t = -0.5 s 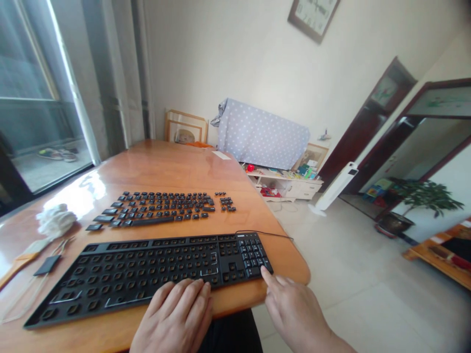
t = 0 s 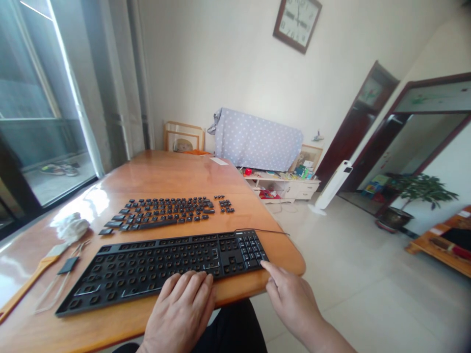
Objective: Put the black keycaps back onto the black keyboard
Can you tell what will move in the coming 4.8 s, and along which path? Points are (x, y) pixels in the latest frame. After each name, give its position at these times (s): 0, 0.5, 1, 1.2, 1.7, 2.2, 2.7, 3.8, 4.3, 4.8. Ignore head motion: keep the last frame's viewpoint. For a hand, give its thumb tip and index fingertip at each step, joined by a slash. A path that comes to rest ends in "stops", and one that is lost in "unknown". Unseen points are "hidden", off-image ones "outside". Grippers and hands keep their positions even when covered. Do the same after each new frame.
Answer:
black keyboard: (172, 263) (172, 263) (172, 263) (172, 263) (172, 263) (172, 263) (187, 275) (189, 259) (191, 254) (193, 252)
left hand: (211, 293)/(214, 279) (210, 291)/(214, 279) (210, 291)/(215, 280) (207, 291)/(213, 283) (118, 298)/(116, 279) (110, 304)/(79, 275) (108, 304)/(81, 276) (116, 290)/(87, 269) (115, 288)/(90, 267) (113, 289)/(90, 267)
right hand: (275, 280)/(262, 263) (274, 277)/(264, 261) (268, 272)/(274, 253) (267, 272)/(270, 257) (265, 275)/(268, 257) (266, 270)/(266, 256) (266, 267)/(266, 255) (260, 247)/(259, 243) stops

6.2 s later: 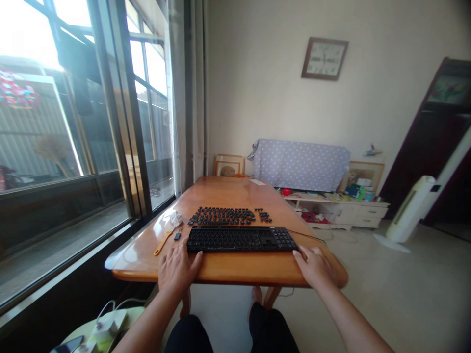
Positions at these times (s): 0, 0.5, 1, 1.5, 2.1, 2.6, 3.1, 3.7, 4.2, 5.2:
left hand: (198, 252)/(185, 239) (198, 252)/(185, 237) (215, 226)/(203, 214) (226, 189)/(220, 186) (223, 192)/(223, 197) (220, 193)/(220, 198) (222, 195)/(222, 200) (223, 196)/(224, 201) (225, 196)/(225, 200) (256, 211)/(257, 211)
right hand: (298, 251)/(300, 249) (303, 253)/(303, 249) (303, 254)/(304, 250) (304, 255)/(304, 252) (301, 238)/(301, 244) (265, 207)/(264, 208) (258, 209)/(256, 210) (258, 209)/(257, 210) (262, 215)/(260, 216) (257, 211)/(257, 215)

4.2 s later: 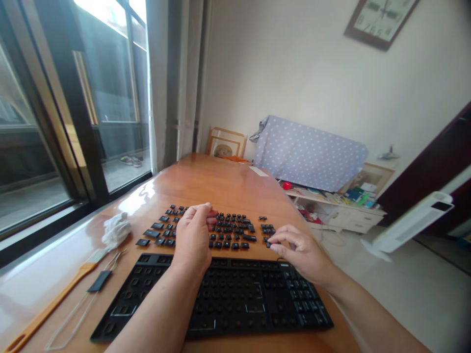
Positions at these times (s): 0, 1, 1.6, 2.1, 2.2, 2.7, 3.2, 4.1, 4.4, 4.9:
black keycap: (269, 244) (265, 245) (264, 248) (264, 248) (265, 250) (262, 247) (263, 246) (262, 247) (268, 259) (265, 263)
left hand: (211, 205)/(210, 211) (269, 251)/(267, 245) (270, 250)/(265, 247) (266, 249)/(269, 248) (268, 246)/(268, 249) (266, 244)/(264, 243) (265, 244)/(258, 244) (264, 242)/(257, 242) (248, 226)/(244, 228) (245, 225)/(241, 229)
right hand: (273, 247)/(268, 246) (268, 246)/(265, 249) (271, 249)/(266, 253) (266, 252)/(266, 256) (265, 253)/(265, 255) (262, 255)/(265, 253) (266, 253)/(266, 247) (267, 251)/(262, 251) (272, 260)/(268, 263) (267, 262)/(264, 264)

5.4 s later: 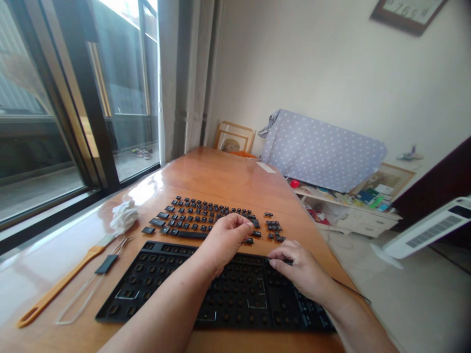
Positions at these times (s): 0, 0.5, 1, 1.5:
left hand: (257, 224)/(251, 229) (259, 236)/(257, 242) (258, 252)/(267, 261) (256, 257)/(264, 266)

